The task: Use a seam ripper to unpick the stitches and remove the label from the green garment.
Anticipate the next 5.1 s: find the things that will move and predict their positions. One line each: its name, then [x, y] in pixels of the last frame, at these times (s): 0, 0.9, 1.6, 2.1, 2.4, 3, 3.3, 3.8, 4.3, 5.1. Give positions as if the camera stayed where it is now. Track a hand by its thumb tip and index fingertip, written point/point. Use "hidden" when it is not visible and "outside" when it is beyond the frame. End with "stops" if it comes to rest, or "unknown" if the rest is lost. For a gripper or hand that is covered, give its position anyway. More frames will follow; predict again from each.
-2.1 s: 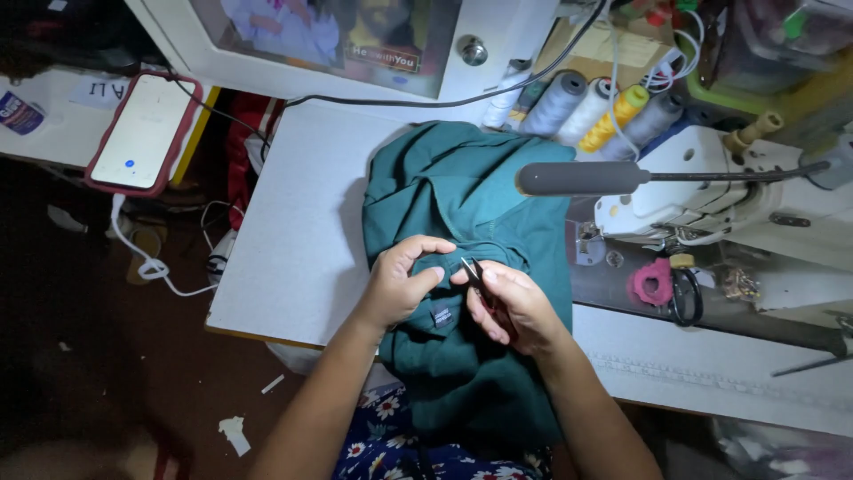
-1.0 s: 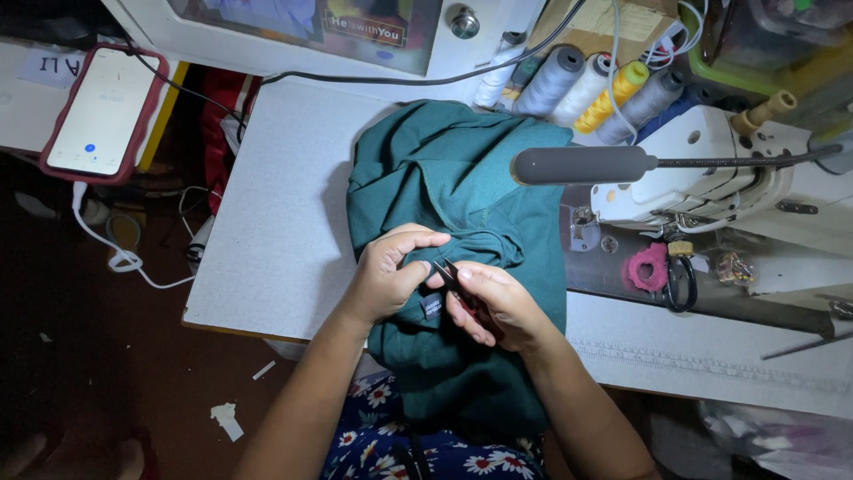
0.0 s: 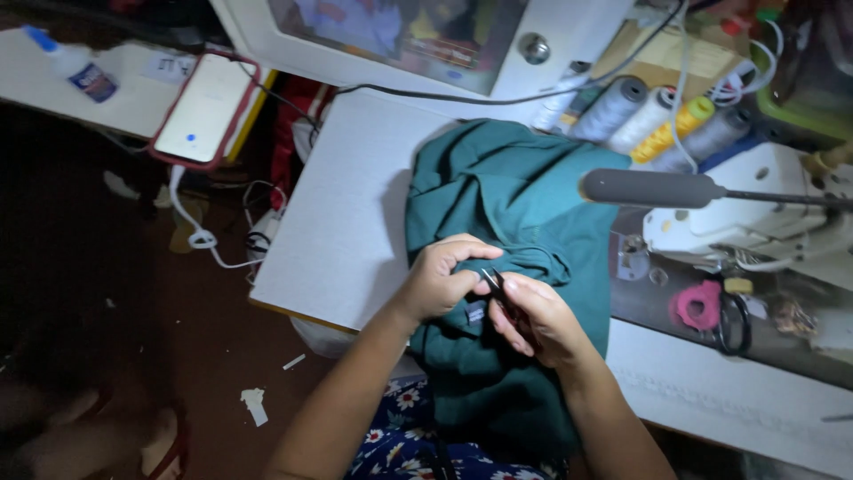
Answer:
red-handled thread snips: [507, 305] [500, 295] [534, 304] [520, 310] [517, 310] stops
right hand: [507, 279]/[480, 293] [499, 284]/[483, 298] [531, 274]/[502, 282] [517, 282]/[489, 292] stops

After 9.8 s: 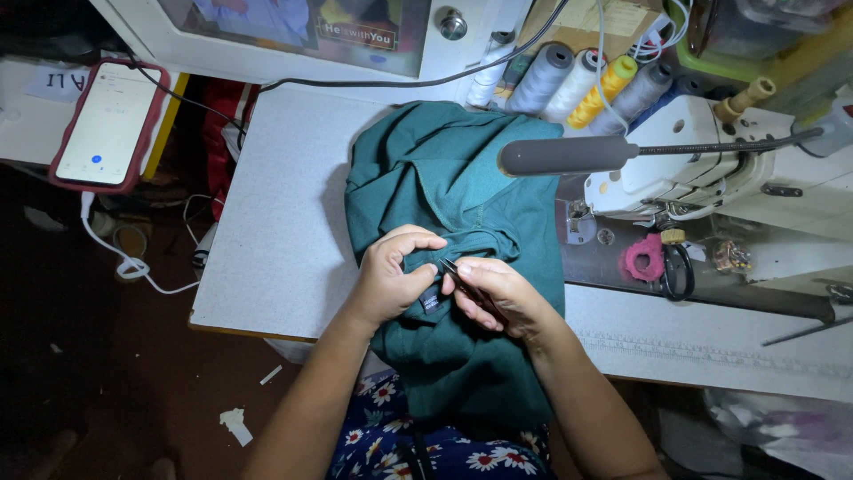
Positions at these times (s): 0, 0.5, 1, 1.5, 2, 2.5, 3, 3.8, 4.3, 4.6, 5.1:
green garment: [454, 245] [455, 245] [454, 245] [454, 245] [453, 243] [453, 250] [452, 280] [455, 311] [462, 299] [458, 271] [449, 287]
red-handled thread snips: [469, 292] [471, 292] [470, 293] [468, 290] [462, 287] [473, 261] [478, 237] [483, 250] [494, 241] [502, 236] [492, 253]
gray gooseneck lamp: [566, 155] [566, 155] [566, 155] [566, 155] [566, 155] [566, 155] [560, 167] [602, 252] [704, 277] stops
left hand: [437, 266]/[442, 246] [435, 265]/[443, 245] [433, 265]/[442, 245] [433, 265]/[444, 247] [433, 266]/[443, 246] [439, 246]/[437, 218] [592, 194]/[529, 176] [589, 245]/[523, 258] [444, 288]/[405, 247] [436, 269]/[431, 253] [385, 346]/[385, 336]
right hand: [458, 265]/[447, 289] [460, 267]/[447, 290] [458, 266]/[447, 290] [456, 266]/[445, 289] [448, 267]/[448, 290] [450, 269]/[452, 225] [465, 250]/[463, 226] [466, 260]/[472, 254] [477, 253]/[478, 242] [482, 245]/[482, 231] [477, 261]/[461, 246]

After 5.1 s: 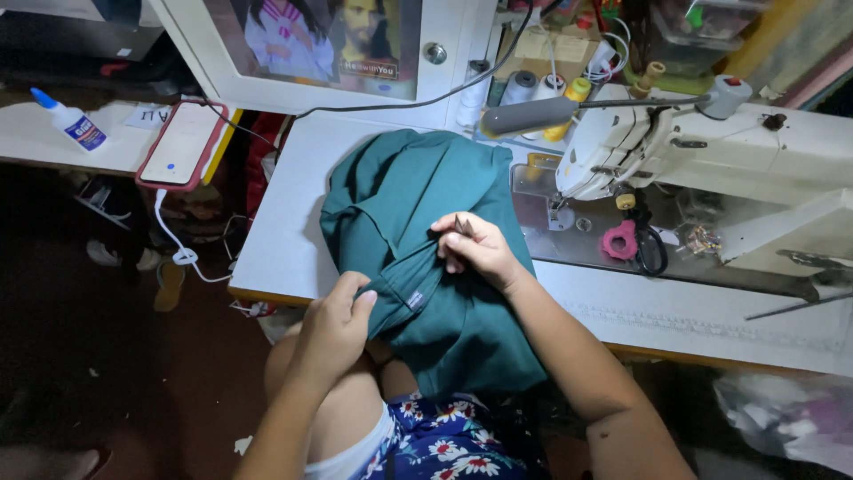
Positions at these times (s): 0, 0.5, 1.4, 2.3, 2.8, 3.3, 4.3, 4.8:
green garment: [424, 253] [429, 245] [378, 248] [391, 255] [392, 253] [398, 256] [378, 254] [379, 246]
red-handled thread snips: [461, 229] [488, 204] [501, 244] [497, 262] [497, 264] [502, 268] [498, 242] [469, 295]
left hand: [370, 293]/[371, 290] [411, 272]/[418, 270] [431, 229]/[444, 218] unknown
right hand: [449, 236]/[436, 226] [467, 212]/[479, 170] [481, 222]/[470, 224] [469, 207]/[464, 210] [470, 208]/[464, 212] [476, 209]/[471, 210] [475, 236]/[471, 231] [455, 265]/[442, 288]

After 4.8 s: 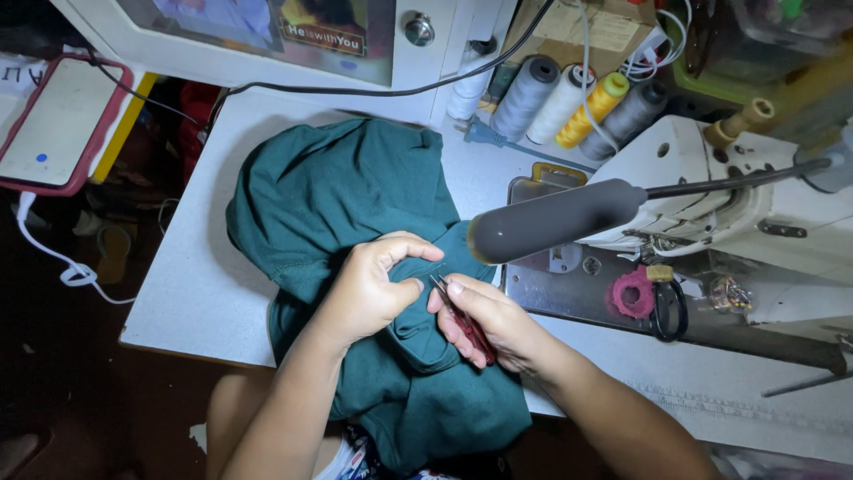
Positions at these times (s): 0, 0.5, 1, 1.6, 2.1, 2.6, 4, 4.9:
right hand: [450, 284]/[431, 307] [446, 280]/[429, 305] [445, 277]/[428, 304] [445, 278]/[430, 303] [445, 278]/[430, 302] [443, 279]/[432, 302] [441, 282]/[435, 311] [431, 279]/[427, 305]

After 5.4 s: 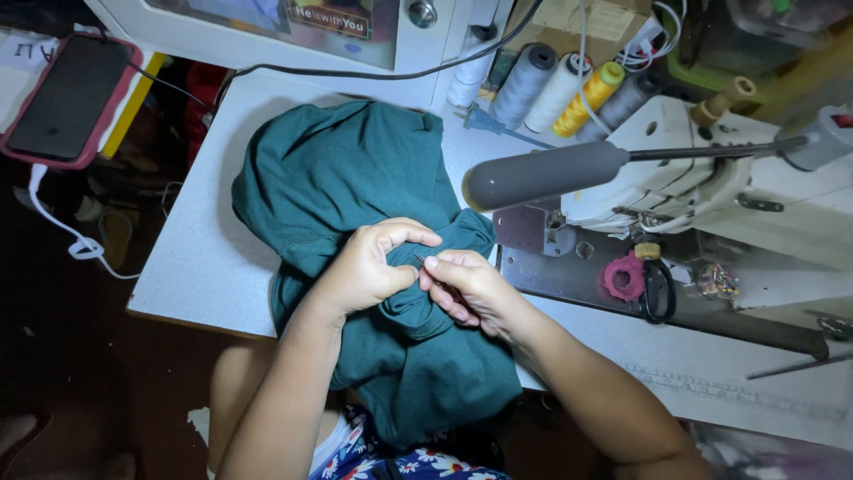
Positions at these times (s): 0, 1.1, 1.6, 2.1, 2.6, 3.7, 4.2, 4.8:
green garment: [368, 227] [382, 270] [390, 251] [392, 254] [387, 241] [377, 238] stops
red-handled thread snips: [446, 289] [530, 308] [495, 362] [457, 247] [467, 240] [448, 292] stops
left hand: [410, 273]/[437, 244] [434, 271]/[449, 292] [437, 263]/[437, 229] [422, 282]/[418, 265] [415, 266]/[413, 257] [409, 295]/[388, 229] [411, 299]/[410, 235] [409, 297]/[401, 236]
right hand: [425, 258]/[424, 285] [504, 329]/[489, 312] [489, 349]/[466, 339] [433, 252]/[434, 244] [441, 246]/[441, 246] [462, 292]/[437, 295] stops

